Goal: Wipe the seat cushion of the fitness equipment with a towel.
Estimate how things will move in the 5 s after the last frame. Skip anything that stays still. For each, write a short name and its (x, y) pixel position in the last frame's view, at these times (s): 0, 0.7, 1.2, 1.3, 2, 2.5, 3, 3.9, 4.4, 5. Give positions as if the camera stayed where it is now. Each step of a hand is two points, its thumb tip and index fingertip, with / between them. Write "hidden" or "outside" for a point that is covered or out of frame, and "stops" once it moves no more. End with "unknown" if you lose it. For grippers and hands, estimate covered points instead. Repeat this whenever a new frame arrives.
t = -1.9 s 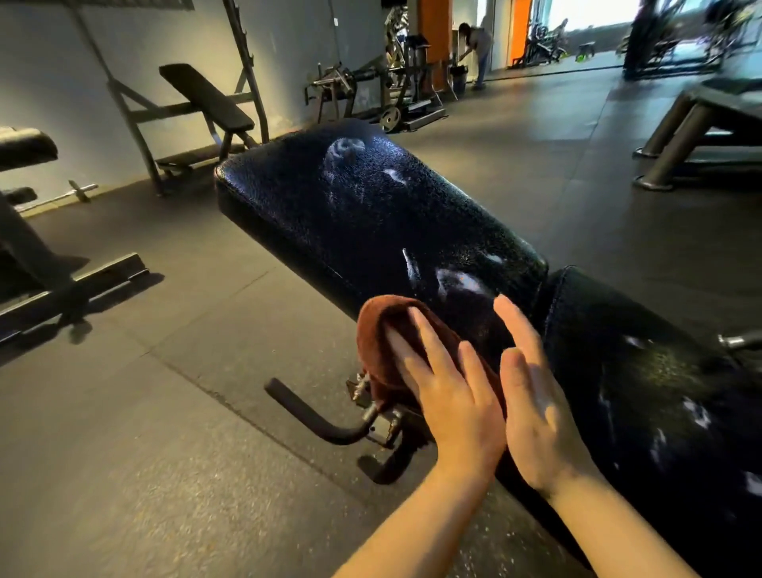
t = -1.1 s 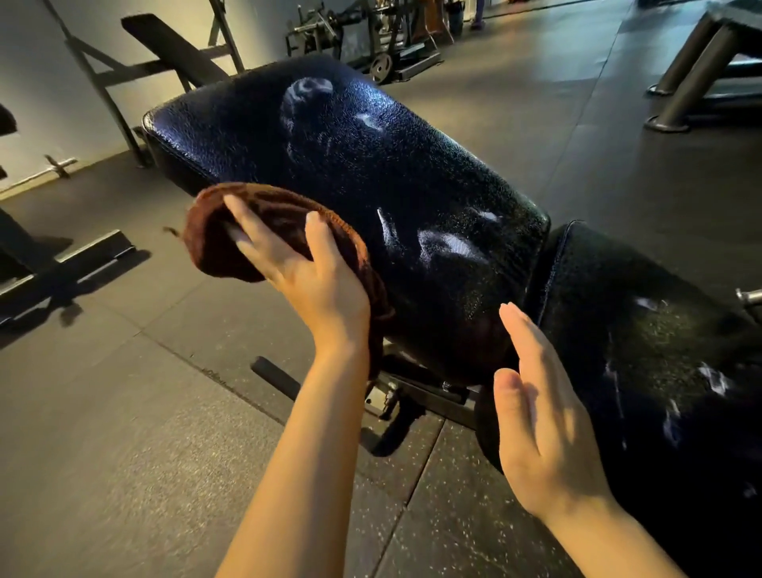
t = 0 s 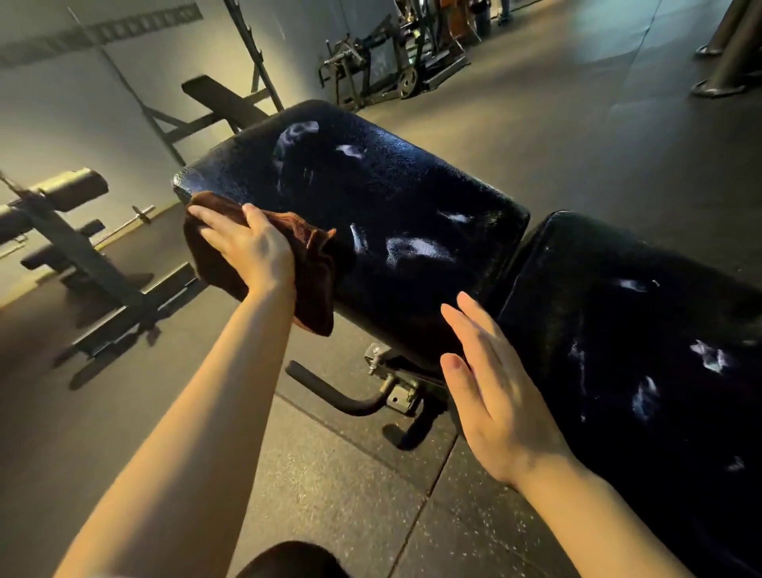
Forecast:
brown towel: (268, 256) (207, 213) (275, 158) (268, 159) (250, 193) (248, 196) (241, 191) (238, 214) (249, 201) (287, 206)
left hand: (243, 204)/(191, 208) (199, 149)/(220, 133) (287, 104)/(304, 104) (281, 108)/(295, 102) (258, 118)/(271, 126) (255, 135)/(263, 116) (253, 145)/(260, 117) (140, 139)/(195, 145) (142, 136)/(204, 140) (134, 152)/(171, 141)
right hand: (445, 355)/(437, 301) (278, 280)/(281, 231) (273, 262)/(270, 216) (271, 264)/(268, 217) (268, 262)/(277, 204) (258, 268)/(268, 216) (249, 225)/(274, 175) (205, 179)/(207, 141) (203, 178)/(207, 149) (268, 210)/(260, 176)

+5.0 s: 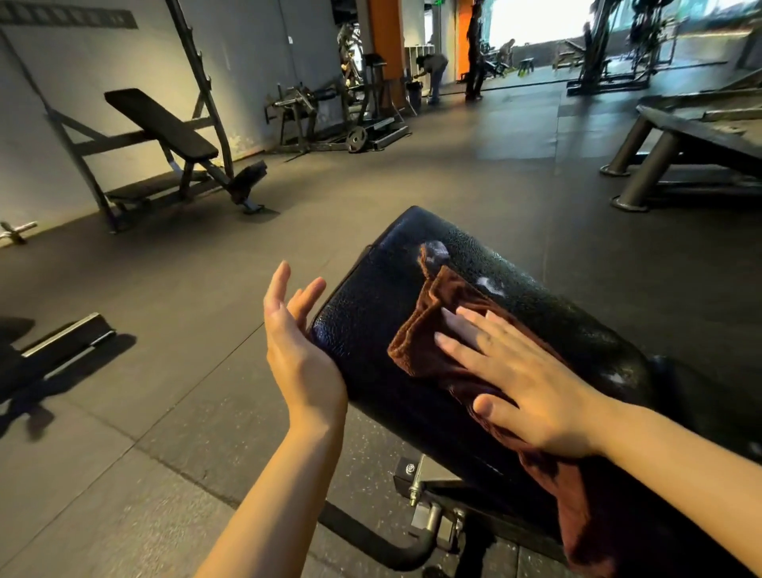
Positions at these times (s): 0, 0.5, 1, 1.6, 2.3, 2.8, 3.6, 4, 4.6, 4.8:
brown towel: (494, 387) (413, 345) (440, 356) (398, 338) (473, 354) (474, 362) (475, 374) (550, 424) (528, 420) (423, 341)
left hand: (271, 295)/(285, 259) (281, 290)/(279, 261) (267, 303)/(303, 270) (268, 301)/(322, 297) (329, 313)/(330, 292) unknown
right hand: (461, 387)/(428, 328) (320, 275)/(307, 274) (459, 405)/(422, 349) (371, 317)/(341, 284) (440, 361)/(416, 310) unknown

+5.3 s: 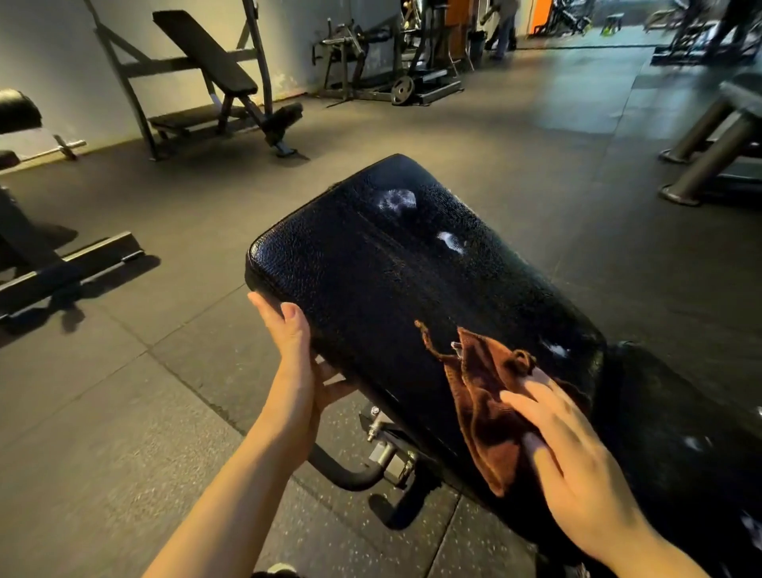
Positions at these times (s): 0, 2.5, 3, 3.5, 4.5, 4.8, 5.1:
brown towel: (500, 399) (405, 342) (552, 435) (332, 243) (474, 351) (373, 314) (434, 377)
right hand: (516, 433)/(489, 389) (403, 347)/(395, 302) (553, 455)/(547, 401) (324, 237)/(321, 206) (477, 365)/(474, 318) (355, 329)/(365, 281) (423, 396)/(418, 343)

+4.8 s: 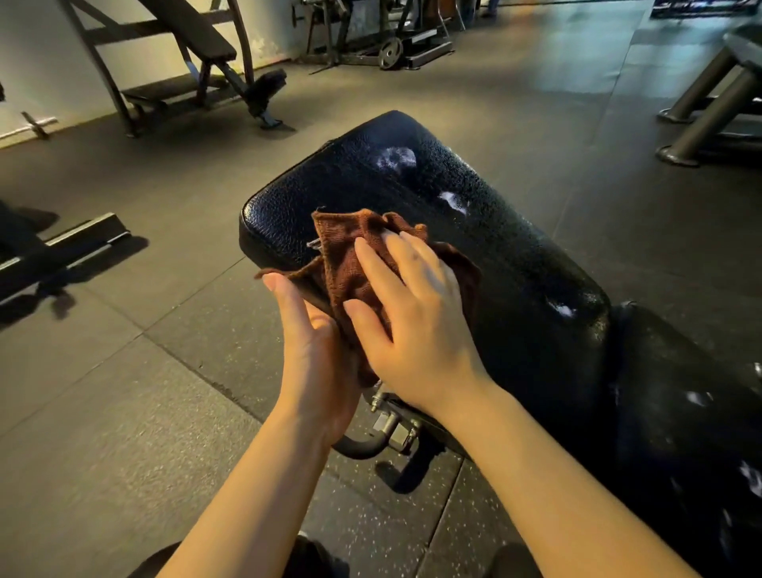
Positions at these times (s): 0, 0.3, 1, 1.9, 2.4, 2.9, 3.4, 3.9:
brown towel: (375, 280) (441, 342) (417, 358) (457, 417) (474, 443) (469, 443) (417, 432) (436, 435)
left hand: (289, 262)/(380, 255) (352, 273)/(306, 262) (341, 272)/(288, 262) (333, 272)/(273, 269) (341, 281)/(278, 270) (477, 466)/(422, 401) (429, 429)/(429, 413) (414, 396)/(427, 386)
right hand: (357, 297)/(365, 247) (430, 363)/(424, 308) (414, 358)/(420, 360) (450, 388)/(449, 392) (483, 419)/(468, 409) (460, 390)/(454, 370) (405, 369)/(405, 372) (378, 360)/(401, 363)

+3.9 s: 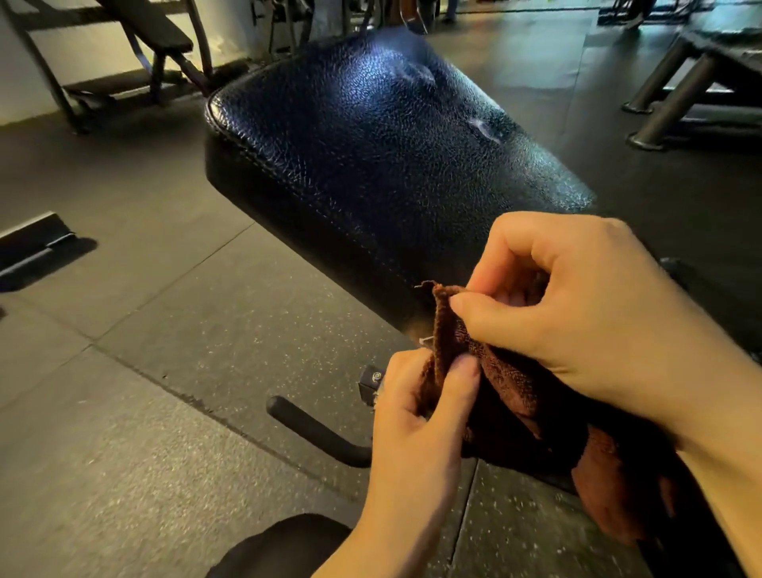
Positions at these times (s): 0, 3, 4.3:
brown towel: (530, 411) (582, 385) outside
left hand: (487, 358)/(487, 351) (366, 279)/(369, 242) (728, 541)/(720, 498)
right hand: (437, 306)/(469, 310) (597, 326)/(571, 253) (718, 548)/(746, 450)

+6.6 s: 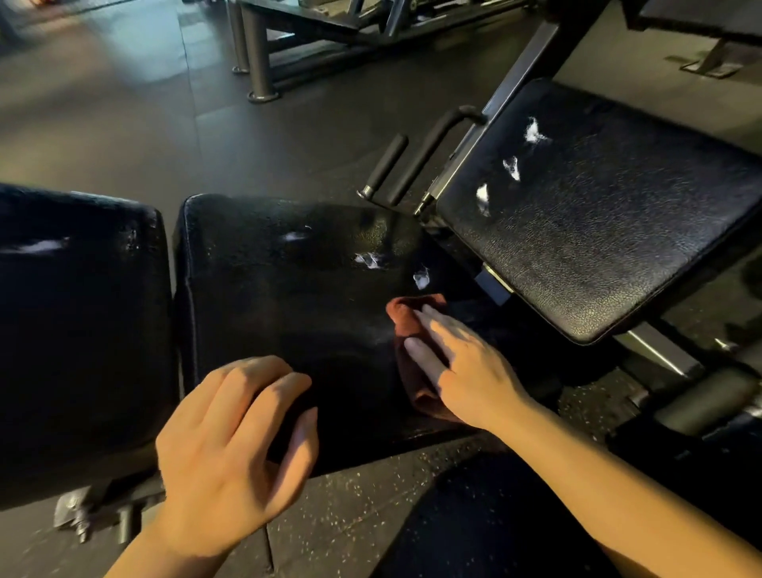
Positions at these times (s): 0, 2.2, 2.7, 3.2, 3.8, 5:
brown towel: (423, 352) (477, 294) (340, 341) (459, 321) (418, 338) (415, 327)
right hand: (409, 339)/(411, 302) (464, 269)/(476, 274) (336, 366)/(330, 310) (459, 322)/(458, 314) (449, 274)/(445, 287) (405, 333)/(397, 329)

